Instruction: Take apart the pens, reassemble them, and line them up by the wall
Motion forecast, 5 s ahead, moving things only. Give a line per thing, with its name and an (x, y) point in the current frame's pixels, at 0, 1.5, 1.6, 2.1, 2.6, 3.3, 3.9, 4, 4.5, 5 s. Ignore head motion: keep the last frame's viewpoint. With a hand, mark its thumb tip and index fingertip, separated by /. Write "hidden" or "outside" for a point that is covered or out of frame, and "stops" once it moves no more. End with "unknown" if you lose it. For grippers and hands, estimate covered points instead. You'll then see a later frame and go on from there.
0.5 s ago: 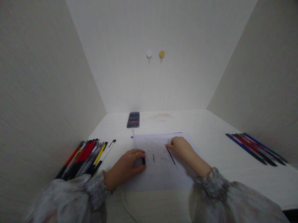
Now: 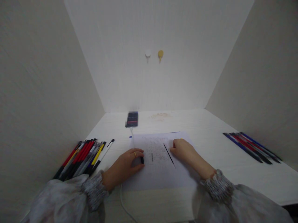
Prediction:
thin ink refill: (169, 154) (169, 154) (169, 154) (169, 154) (169, 154) (166, 151) (150, 156) (150, 156) (149, 156) (150, 160)
small pen spring: (152, 157) (152, 157) (152, 157) (148, 156) (144, 155) (138, 150) (137, 147) (137, 147) (138, 149) (142, 155)
left hand: (142, 165)/(145, 157) (134, 147)/(134, 146) (137, 149)/(138, 145) (142, 159)/(146, 155) (143, 157)/(145, 154) (138, 150)/(138, 147) (136, 147)/(133, 141) (135, 146)/(132, 140) (137, 148)/(134, 141) (140, 153)/(137, 142)
right hand: (173, 148)/(174, 149) (206, 131)/(205, 138) (203, 131)/(202, 138) (150, 157)/(153, 155) (146, 158)/(146, 159) (170, 152)/(168, 153) (157, 160)/(153, 160) (156, 161)/(153, 160) (156, 160)/(151, 160) (150, 161)/(149, 161)

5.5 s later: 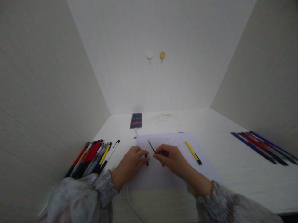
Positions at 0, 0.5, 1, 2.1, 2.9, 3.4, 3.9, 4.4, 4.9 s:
yellow pen barrel: (194, 152) (194, 152) (194, 152) (194, 152) (192, 151) (190, 147) (188, 150) stops
black pen grip tip: (147, 159) (143, 163) (135, 140) (145, 153) (145, 155) (145, 154) (140, 156) (138, 156) (137, 159)
thin ink refill: (155, 152) (156, 151) (153, 156) (156, 153) (146, 149) (147, 149) (139, 149) (139, 150) (139, 154)
left hand: (148, 159)/(150, 153) (148, 163)/(148, 162) (134, 140)/(137, 139) (146, 154)/(146, 153) (148, 159)/(149, 157) (148, 159)/(147, 155) (143, 157)/(143, 154) (148, 156)/(147, 150) (150, 161)/(146, 163)
right hand: (155, 155)/(155, 156) (155, 155)/(157, 156) (154, 159)/(154, 161) (157, 154)/(156, 154) (187, 143)/(191, 145) (192, 146)/(192, 147) (189, 148)/(190, 148) (181, 152)/(181, 152) (150, 166)/(151, 166)

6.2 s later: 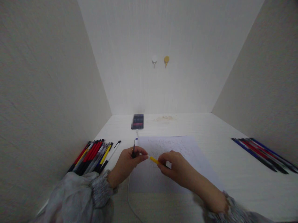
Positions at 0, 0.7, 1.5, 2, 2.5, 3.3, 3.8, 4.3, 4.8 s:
yellow pen barrel: (160, 164) (164, 158) (167, 154) (162, 161) (163, 168) (162, 160) (162, 160) (162, 163) (163, 162)
black pen grip tip: (134, 154) (141, 152) (140, 155) (144, 159) (147, 165) (144, 160) stops
thin ink refill: (134, 148) (145, 148) (146, 153) hidden hidden hidden hidden hidden hidden
left hand: (148, 156)/(146, 155) (143, 150)/(145, 151) (144, 154)/(143, 157) (147, 163)/(150, 152) (148, 168)/(155, 163) (147, 162)/(152, 154) (147, 162)/(151, 152) stops
right hand: (160, 165)/(159, 167) (163, 157)/(160, 155) (168, 155)/(165, 155) (160, 162)/(157, 164) (163, 165)/(159, 173) (167, 162)/(165, 155) (167, 162)/(166, 159) (168, 158)/(164, 156) (165, 163)/(161, 158)

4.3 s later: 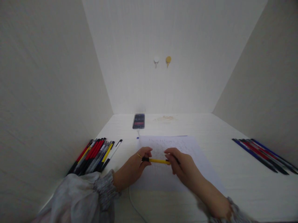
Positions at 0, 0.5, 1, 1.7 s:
right hand: (169, 157)/(165, 155) (167, 162)/(162, 157) (166, 164)/(166, 166) (166, 168)/(164, 162)

